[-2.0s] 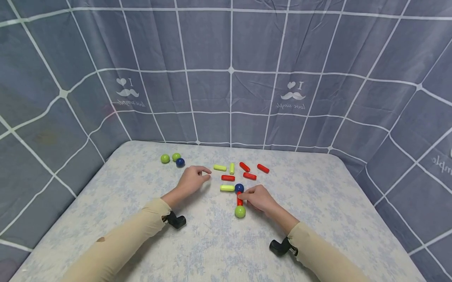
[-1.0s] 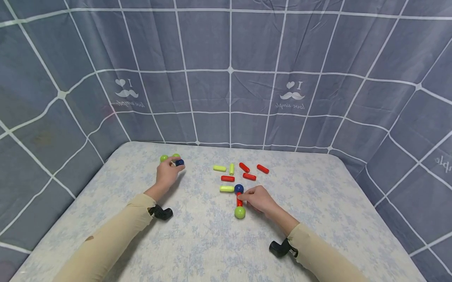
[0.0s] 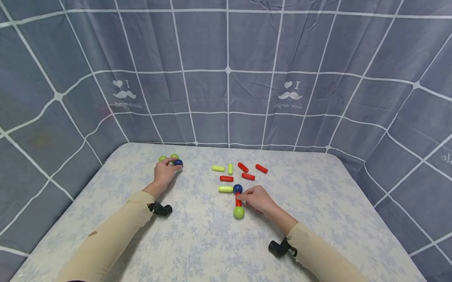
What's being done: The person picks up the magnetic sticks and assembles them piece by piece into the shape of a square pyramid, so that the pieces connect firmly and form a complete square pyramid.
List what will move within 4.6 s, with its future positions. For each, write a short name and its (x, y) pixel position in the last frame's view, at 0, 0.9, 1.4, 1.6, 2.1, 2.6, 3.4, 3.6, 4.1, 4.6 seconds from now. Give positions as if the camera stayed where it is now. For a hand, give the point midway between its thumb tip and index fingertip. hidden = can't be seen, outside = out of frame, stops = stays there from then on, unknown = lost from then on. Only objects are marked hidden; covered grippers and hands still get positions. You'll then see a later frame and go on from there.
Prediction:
blue magnetic ball: (178, 164) (185, 168) (190, 171) (194, 174) (201, 180) (207, 186) (213, 189) stops
left hand: (176, 162) (182, 166) (187, 169) (192, 172) (199, 179) (205, 186) (213, 188) stops
right hand: (236, 200) (236, 200) (236, 200) (236, 200) (236, 200) (236, 200) (237, 200) (236, 200) (238, 200) (236, 187)

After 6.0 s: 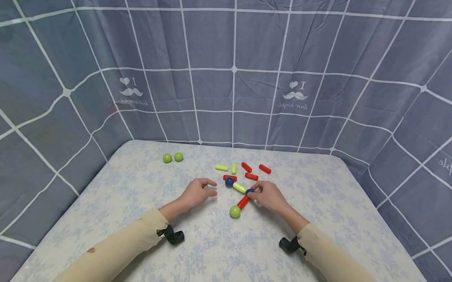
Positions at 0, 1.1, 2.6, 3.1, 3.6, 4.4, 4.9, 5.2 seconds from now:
blue magnetic ball: (230, 183) (244, 182) stops
left hand: (215, 190) (224, 203) (224, 176) (225, 179) (227, 180) (231, 181) stops
right hand: (247, 194) (250, 204) stops

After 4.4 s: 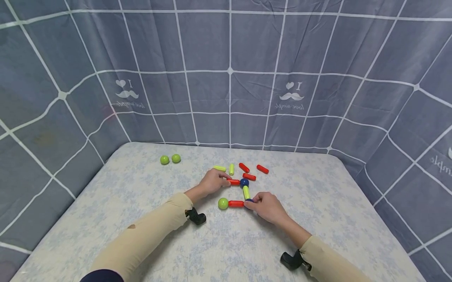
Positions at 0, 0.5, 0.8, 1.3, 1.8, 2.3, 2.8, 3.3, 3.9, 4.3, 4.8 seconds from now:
left hand: (228, 182) (228, 183) (227, 184) (227, 184) (228, 183) (228, 182) (219, 174) (201, 168) (182, 157) (175, 155) (174, 156)
right hand: (246, 206) (246, 206) (246, 204) (245, 182) stops

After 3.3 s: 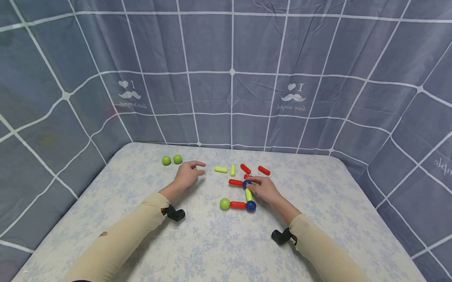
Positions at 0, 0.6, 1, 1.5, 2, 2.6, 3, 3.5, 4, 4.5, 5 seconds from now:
green magnetic ball: (177, 159) (177, 159) (178, 158) (178, 158) (185, 162) (196, 169) (205, 174) (215, 179) (221, 181) stops
left hand: (203, 169) (183, 157) (177, 155) (176, 157) (183, 160) (195, 167) (204, 173) (213, 178) (220, 180) (223, 180) (218, 186)

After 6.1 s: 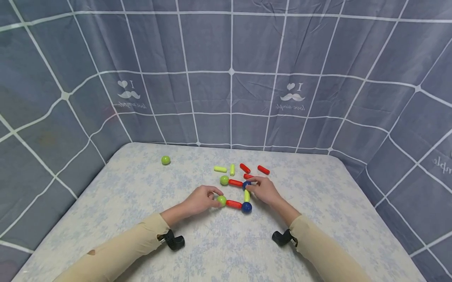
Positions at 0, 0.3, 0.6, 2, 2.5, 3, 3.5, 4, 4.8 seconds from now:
blue magnetic ball: (247, 186) (248, 188) (249, 192) (245, 206) stops
red magnetic stick: (236, 183) (238, 183) (241, 185) (245, 195) stops
green magnetic ball: (225, 180) (227, 179) (231, 178) (245, 185) stops
left hand: (220, 201) (218, 198) (216, 194) (219, 184) (215, 194) (215, 198) (215, 198) (216, 199) (218, 195)
right hand: (244, 184) (245, 188) (247, 192) (243, 210) (246, 200) (244, 199) (244, 200) (245, 196) (250, 180)

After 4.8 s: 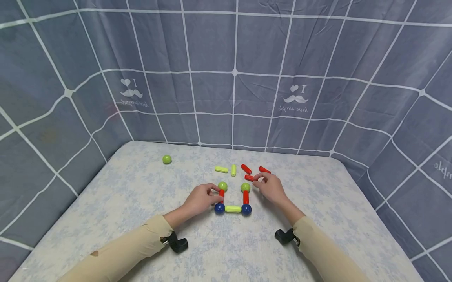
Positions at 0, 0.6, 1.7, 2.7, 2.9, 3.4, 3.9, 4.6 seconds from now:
red magnetic stick: (251, 178) (250, 178) (249, 177) (235, 182) (235, 183) stops
right hand: (251, 181) (249, 178) (248, 178) (234, 183) (233, 184) (232, 186) (232, 186) (241, 187)

